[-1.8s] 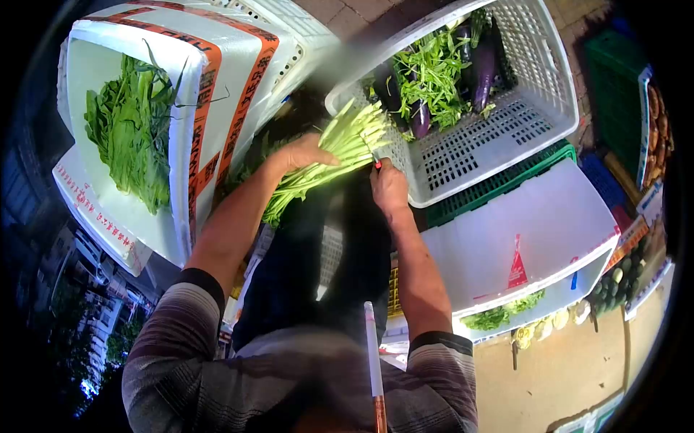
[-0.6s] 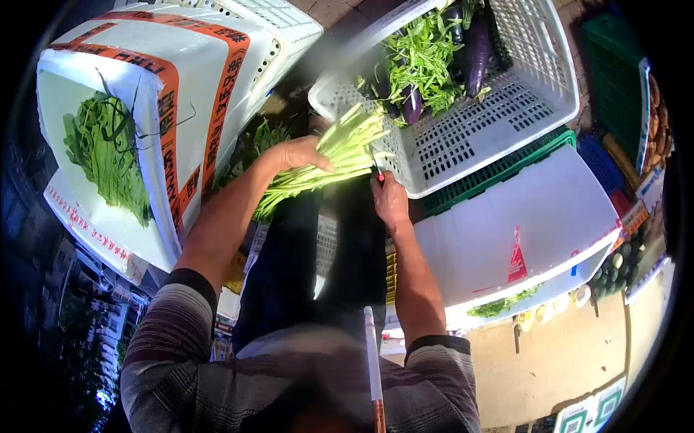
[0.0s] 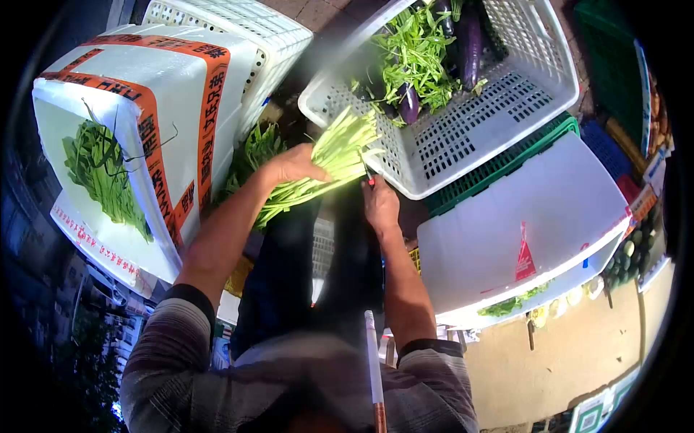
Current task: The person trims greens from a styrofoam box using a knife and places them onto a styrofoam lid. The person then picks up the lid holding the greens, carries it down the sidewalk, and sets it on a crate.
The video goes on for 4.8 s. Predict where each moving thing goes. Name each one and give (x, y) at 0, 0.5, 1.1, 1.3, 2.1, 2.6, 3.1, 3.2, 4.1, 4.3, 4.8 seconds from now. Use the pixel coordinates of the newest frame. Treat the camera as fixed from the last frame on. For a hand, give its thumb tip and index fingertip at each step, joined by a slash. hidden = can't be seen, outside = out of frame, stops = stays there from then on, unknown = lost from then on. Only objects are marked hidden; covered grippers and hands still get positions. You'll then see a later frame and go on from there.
bunch of long-stemmed leafy greens: (309, 173) (308, 176) (304, 175) (303, 178) (301, 183) (298, 185) (301, 188) (296, 187) (297, 186) (295, 188) (293, 214)
small red-handled knife: (369, 175) (375, 182) (372, 176) (364, 167) (389, 194) (354, 151) (367, 171) (379, 186) (364, 158) (361, 154) (426, 211)
left hand: (327, 179)/(335, 158) (329, 180)/(336, 159) (330, 181)/(336, 162) (330, 178)/(334, 163) (331, 183)/(332, 166) (329, 184)/(329, 168) (329, 185)/(333, 169) (328, 185)/(333, 169) (327, 185)/(329, 171) (328, 186)/(331, 171) (319, 216)/(338, 177)
right hand: (366, 185)/(373, 185) (374, 188)/(382, 189) (376, 185)/(381, 176) (369, 180)/(374, 173) (388, 205)/(393, 202) (362, 159)/(368, 157) (370, 184)/(377, 178) (381, 198)/(387, 194) (375, 170)/(378, 165) (370, 163)/(373, 158) (414, 231)/(421, 227)

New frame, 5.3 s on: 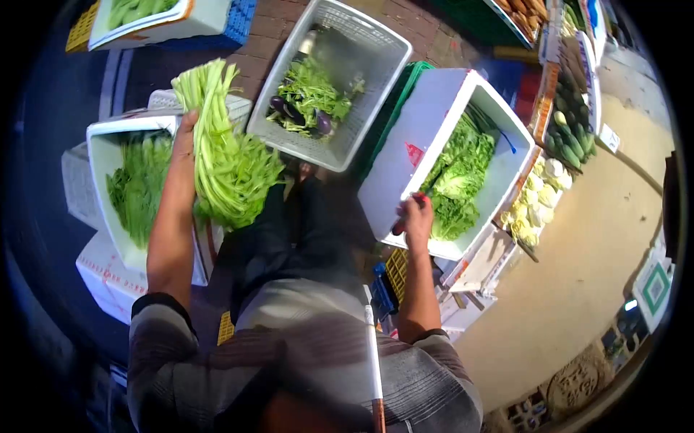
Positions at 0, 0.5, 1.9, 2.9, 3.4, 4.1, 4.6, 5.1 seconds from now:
bunch of long-stemmed leafy greens: (224, 152) (183, 237) (196, 338) (286, 383) (269, 391) (283, 399) (305, 410) (322, 409)
left hand: (194, 112)/(222, 104) (115, 217)/(142, 189) (178, 351)/(171, 340) (308, 395)/(299, 391) (296, 402)/(290, 397) (309, 403)/(306, 400) (328, 417)/(328, 412) (345, 415)/(346, 410)
right hand: (411, 199)/(411, 196) (420, 210)/(430, 214) (151, 298)/(151, 289) outside outside outside (293, 416)/(297, 417) (332, 419)/(336, 426)

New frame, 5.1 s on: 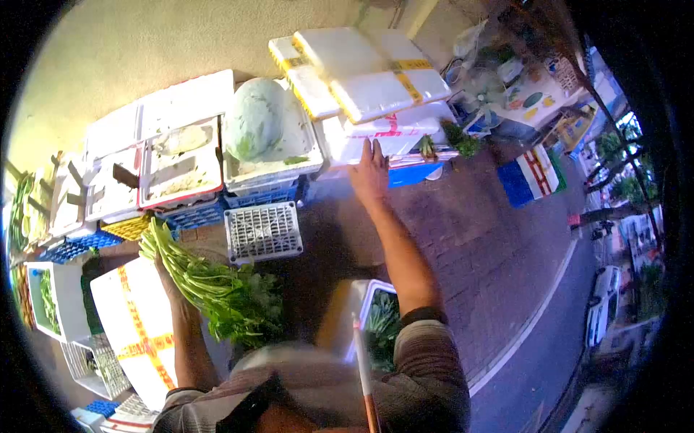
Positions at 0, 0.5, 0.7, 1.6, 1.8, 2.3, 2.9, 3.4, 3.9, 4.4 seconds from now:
bunch of long-stemmed leafy greens: (215, 290) (217, 214) (221, 213) (334, 233) (397, 245) (443, 327) (416, 342) (422, 340) (426, 341) (426, 344)
white styrofoam lid with yellow tape: (371, 70) (370, 51) (377, 41) (497, 256) (451, 296) (413, 327) (408, 324) (408, 323) (407, 323) (412, 327)
left hand: (156, 252)/(169, 243) (173, 170)/(188, 167) (179, 167)/(192, 163) (320, 157)/(333, 165) (401, 175)/(407, 182) (469, 272)/(467, 283) (418, 309)/(410, 312) (418, 348)/(403, 346) (413, 359)/(405, 357) (427, 309)/(430, 305)
right hand: (349, 167)/(369, 139) (358, 111)/(366, 92) (379, 97)/(388, 80) (470, 347)/(468, 339) (420, 384)/(415, 377) (361, 398)/(358, 394) (350, 391)/(348, 390) (356, 386)/(352, 387) (354, 387)/(350, 387) (360, 386)/(356, 386)

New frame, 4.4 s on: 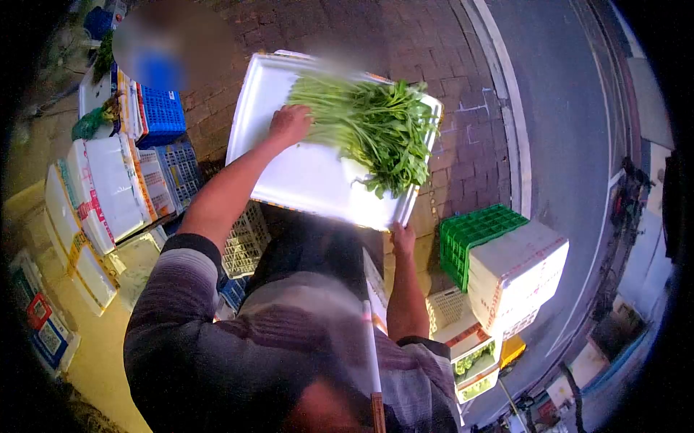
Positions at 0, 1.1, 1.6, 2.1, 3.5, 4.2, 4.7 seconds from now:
bunch of long-stemmed leafy greens: (367, 128) (360, 120) (355, 103) (341, 111) (322, 54) (300, 36) (313, 55)
white styrofoam lid with yellow tape: (334, 141) (318, 141) (322, 127) (315, 135) (285, 75) (257, 63) (265, 90)
white styrofoam lid with yellow tape: (78, 244) (78, 244) (78, 244) (78, 244) (78, 244) (107, 249) (113, 267)
left hand: (309, 119)/(306, 108) (221, 172)/(224, 171) (208, 193)/(210, 192) (212, 222)/(214, 217) (209, 282)/(210, 271) (192, 336)/(183, 333) (192, 341)/(181, 325)
right hand: (396, 221)/(395, 222) (394, 224)/(395, 223) (412, 213)/(416, 207) (414, 210)/(417, 200) (361, 177)/(367, 164) (360, 161)/(363, 148) (362, 172)/(364, 163)

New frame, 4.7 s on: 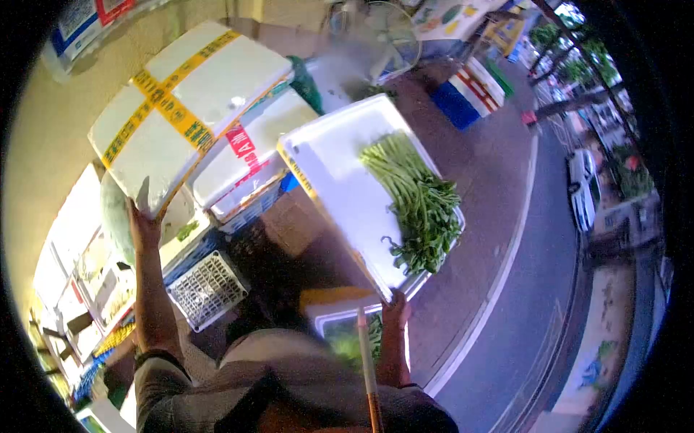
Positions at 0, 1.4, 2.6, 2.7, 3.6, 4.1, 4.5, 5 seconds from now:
bunch of long-stemmed leafy greens: (418, 202) (421, 332) (421, 344) stops
white styrofoam lid with yellow tape: (372, 195) (408, 310) (417, 322) stops
white styrofoam lid with yellow tape: (182, 108) (210, 119) stops
cigarette in a holder: (368, 370) (347, 327) (259, 350) (250, 367) (387, 412) (425, 416) (415, 430) (392, 418)
left hand: (135, 185)/(146, 176) (440, 147)/(441, 131) (485, 340)/(501, 329) (469, 386)/(486, 378) outside outside outside outside
right hand: (382, 297)/(389, 291) (365, 354)/(360, 352) (254, 350)/(251, 355) (255, 357)/(252, 357) outside outside outside outside

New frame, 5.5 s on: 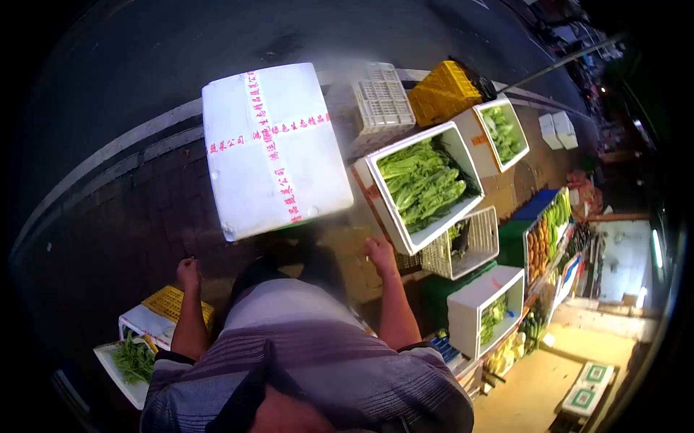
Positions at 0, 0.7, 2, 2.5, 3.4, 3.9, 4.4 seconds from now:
white plastic crate: (377, 105) (372, 97) (373, 39) (184, 8) (79, 223) (50, 237) (44, 264)
left hand: (196, 261)/(193, 263) (235, 300)/(237, 305) (239, 308)/(240, 309) (216, 351)/(217, 352) (191, 344)/(196, 345) (161, 328)/(163, 326) (143, 297)/(148, 297)
right hand: (368, 241)/(367, 241) (410, 107)/(415, 113) (413, 62)/(418, 53) (236, 37)/(248, 24) (75, 180)/(81, 177) (45, 207)/(49, 200) (62, 272)/(62, 268)

